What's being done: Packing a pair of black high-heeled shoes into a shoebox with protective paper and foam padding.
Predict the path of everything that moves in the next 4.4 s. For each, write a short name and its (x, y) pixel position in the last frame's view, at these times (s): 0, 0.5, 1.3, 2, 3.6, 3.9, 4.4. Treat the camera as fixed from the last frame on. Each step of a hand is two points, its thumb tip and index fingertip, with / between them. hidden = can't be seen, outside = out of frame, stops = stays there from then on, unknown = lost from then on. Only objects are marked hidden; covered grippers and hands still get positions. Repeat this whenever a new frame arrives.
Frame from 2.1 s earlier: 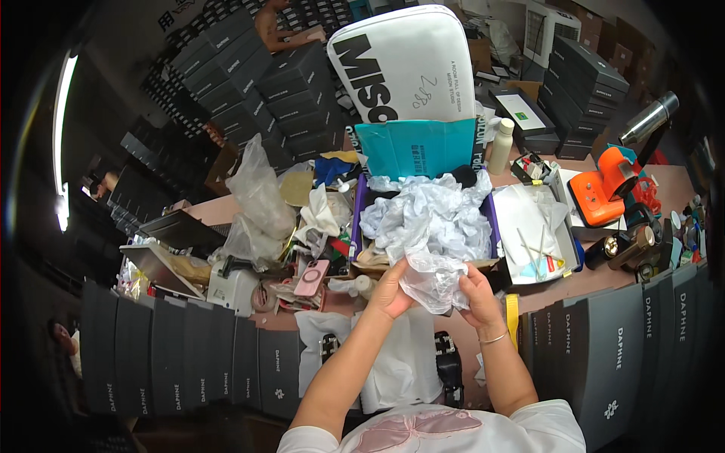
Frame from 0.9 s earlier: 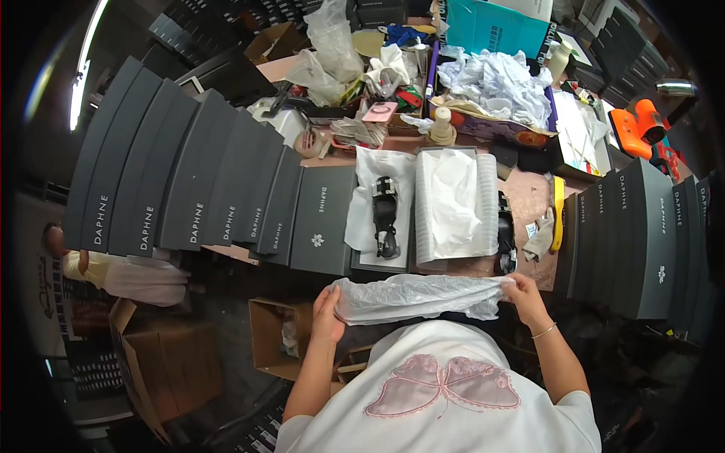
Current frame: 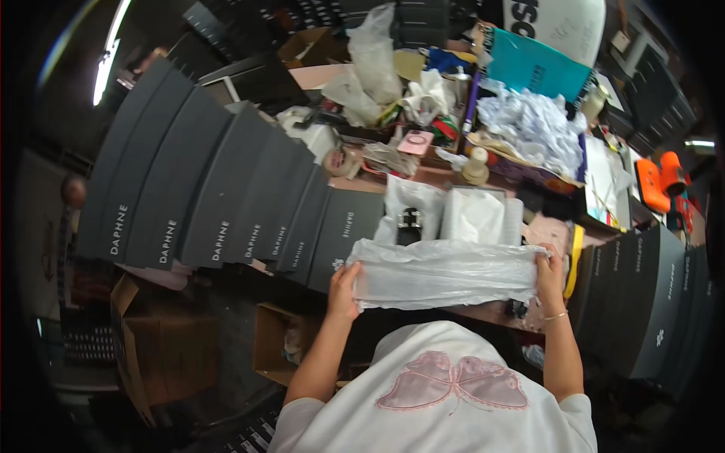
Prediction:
white tissue paper sheet: (446, 274) (432, 257) (453, 245) (451, 238) (419, 217) (431, 241) (471, 240)
black high-heeled shoe with jeweled buckle: (409, 229) (409, 229) (409, 229) (409, 229) (409, 229) (408, 238) (407, 250)
left hand: (354, 265)/(359, 261) (347, 238)/(352, 238) (382, 257)/(388, 246) (382, 228)/(409, 213) (374, 167)/(367, 153) (424, 243)/(419, 235) (401, 261)/(393, 260)
right hand: (536, 250)/(532, 248) (524, 254)/(526, 242) (524, 244)/(520, 225) (504, 257)/(506, 230) (450, 244)/(449, 241) (453, 239)/(455, 236) (504, 248)/(505, 249)

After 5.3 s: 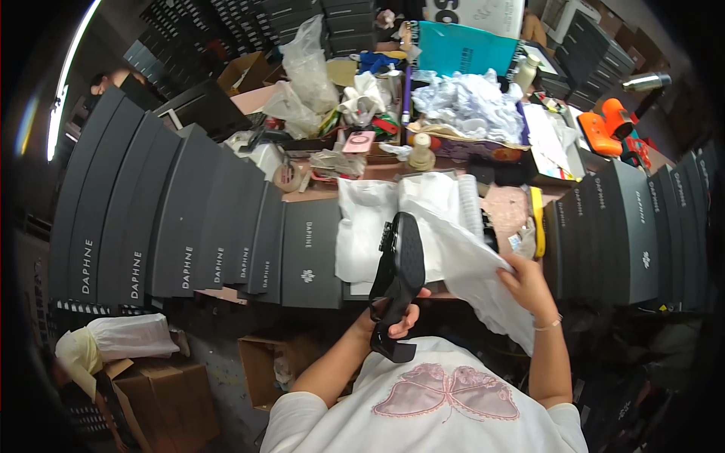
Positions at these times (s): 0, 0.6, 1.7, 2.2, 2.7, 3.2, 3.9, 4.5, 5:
white tissue paper sheet: (473, 266) (482, 303) (397, 259) (373, 252) (376, 241) (386, 249) (380, 247) (399, 253) (387, 256)
black high-heeled shoe with jeweled buckle: (398, 283) (469, 358) (423, 316) (388, 319) (414, 305) (418, 302) (411, 291) (412, 293) (425, 302)
left hand: (392, 300)/(423, 294) (454, 363)/(444, 340) (405, 285)/(417, 281) (384, 272)/(393, 278) (395, 265)/(401, 264) (388, 255)/(392, 253) (370, 251)/(381, 251) (387, 259)/(396, 255) (403, 274)/(410, 273)
right hand: (500, 271)/(497, 262) (513, 321)/(494, 317) (462, 284)/(453, 287) (442, 297)/(429, 286) (444, 273)/(439, 262) (428, 264)/(440, 270) (451, 292)/(450, 289) (483, 297)/(483, 291) (404, 235)/(399, 234)

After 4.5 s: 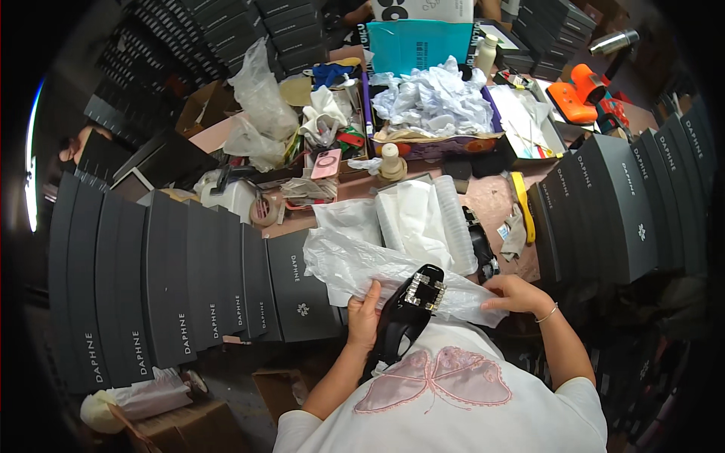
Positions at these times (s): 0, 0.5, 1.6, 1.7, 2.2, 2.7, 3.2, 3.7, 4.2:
white tissue paper sheet: (387, 273) (379, 278) (370, 280) (369, 274) (406, 293) (397, 281) (379, 234) (399, 237) (403, 249)
black high-heeled shoe with jeweled buckle: (407, 316) (424, 318) (404, 314) (408, 315) (396, 343) (388, 336) (372, 291) (415, 297) (417, 302)
left hand: (377, 283)/(385, 277) (395, 295)/(403, 291) (402, 307)/(393, 280) (406, 308)/(398, 282) (394, 309)/(390, 276) (400, 302)/(389, 270) (363, 270)/(346, 240) (372, 260)/(383, 247) (405, 262)/(391, 233)
right hand: (481, 300)/(480, 293) (388, 258)/(384, 256) (428, 265)/(414, 243) (409, 265)/(387, 231) (431, 313)/(414, 306) (427, 302)/(421, 285) (404, 218)/(411, 217) (392, 276)/(393, 271) (413, 283)/(405, 262)

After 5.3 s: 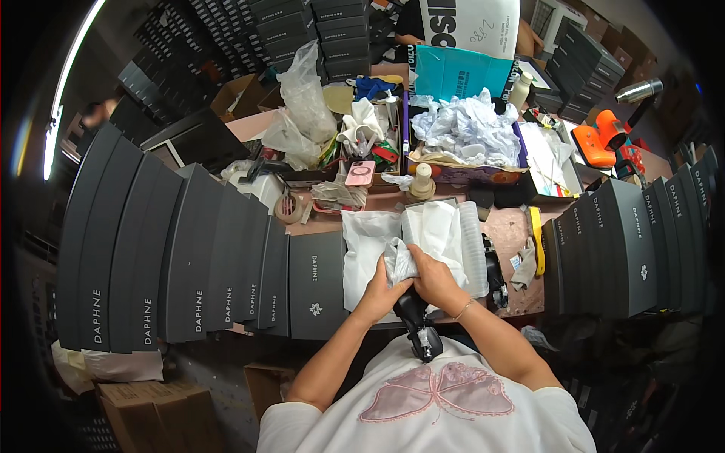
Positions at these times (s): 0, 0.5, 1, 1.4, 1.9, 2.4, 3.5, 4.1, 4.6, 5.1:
white tissue paper sheet: (398, 262) (389, 265) (359, 251) (379, 247) stops
black high-heeled shoe with jeweled buckle: (412, 308) (409, 314) (376, 298) (382, 272) stops
white tissue paper sheet: hidden hidden hidden (443, 138) (415, 118) (428, 217) (454, 346) (447, 327) (434, 300) (433, 292)
left hand: (411, 281)/(396, 250) (400, 284)/(378, 260) (394, 247)/(380, 222) (450, 169)/(428, 151) (401, 108)/(398, 109) (399, 222)/(392, 205) (390, 349)/(379, 335) (374, 325)/(357, 316) (369, 302)/(369, 291) (358, 287)/(356, 285)
right hand: (417, 279)/(412, 247) (408, 281)/(404, 246) (468, 179)/(466, 171) (452, 136)/(449, 134) (454, 167)/(451, 151) (461, 214)/(455, 207) (509, 337)/(506, 321) (506, 297)/(508, 304) (493, 266)/(493, 270) (501, 258)/(502, 258)

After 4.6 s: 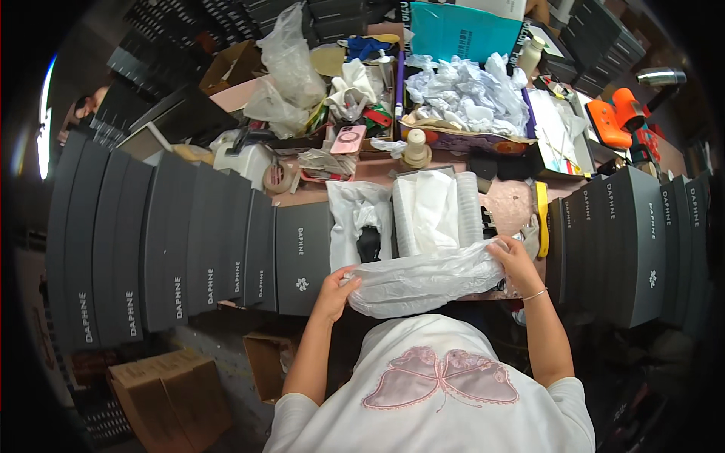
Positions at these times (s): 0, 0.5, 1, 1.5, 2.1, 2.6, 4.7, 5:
white tissue paper sheet: (423, 280) (423, 268) (440, 259) (434, 257) (439, 263) (418, 227) (440, 277) (434, 276)
left hand: (353, 279)/(355, 266) (344, 261)/(343, 258) (364, 269)/(360, 261) (357, 259)/(356, 250) (353, 243)/(358, 251) (366, 238)/(390, 220) (411, 274)/(400, 261) (409, 272)/(401, 255)
right hand: (489, 247)/(489, 250) (499, 236)/(501, 236) (512, 232)/(513, 217) (514, 235)/(512, 229) (521, 244)/(524, 241) (445, 227)/(437, 204) (520, 318)/(521, 313) (521, 313)/(516, 303)

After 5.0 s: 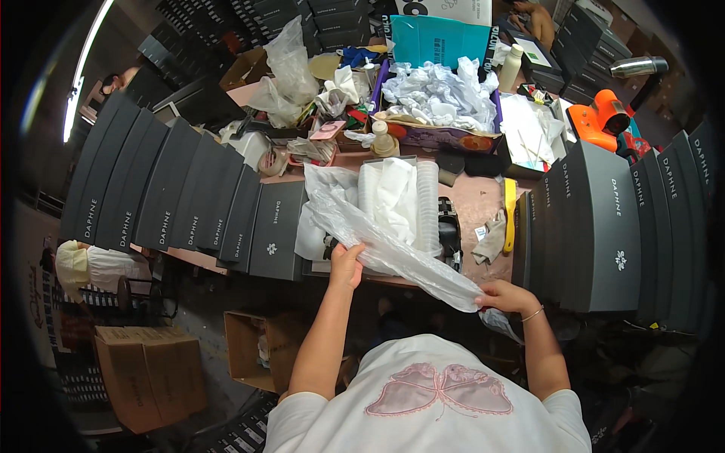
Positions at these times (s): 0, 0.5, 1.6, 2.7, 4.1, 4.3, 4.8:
white tissue paper sheet: (387, 251) (365, 238) (388, 261) (366, 227) (512, 230) (520, 239) (391, 260)
black high-heeled shoe with jeweled buckle: (449, 232) (449, 232) (449, 232) (449, 232) (456, 242) (452, 283) (386, 354)
left hand: (364, 245)/(360, 230) (350, 241)/(351, 228) (360, 235)/(357, 232) (340, 205)/(343, 203) (455, 258)/(457, 266) (437, 295)/(452, 290) (374, 338)/(394, 325)
right hand: (476, 299)/(474, 291) (391, 244)/(396, 253) (453, 258)/(454, 245) (436, 299)/(435, 294) (516, 272)/(521, 260) (514, 278)/(520, 263) (417, 294)/(410, 265)

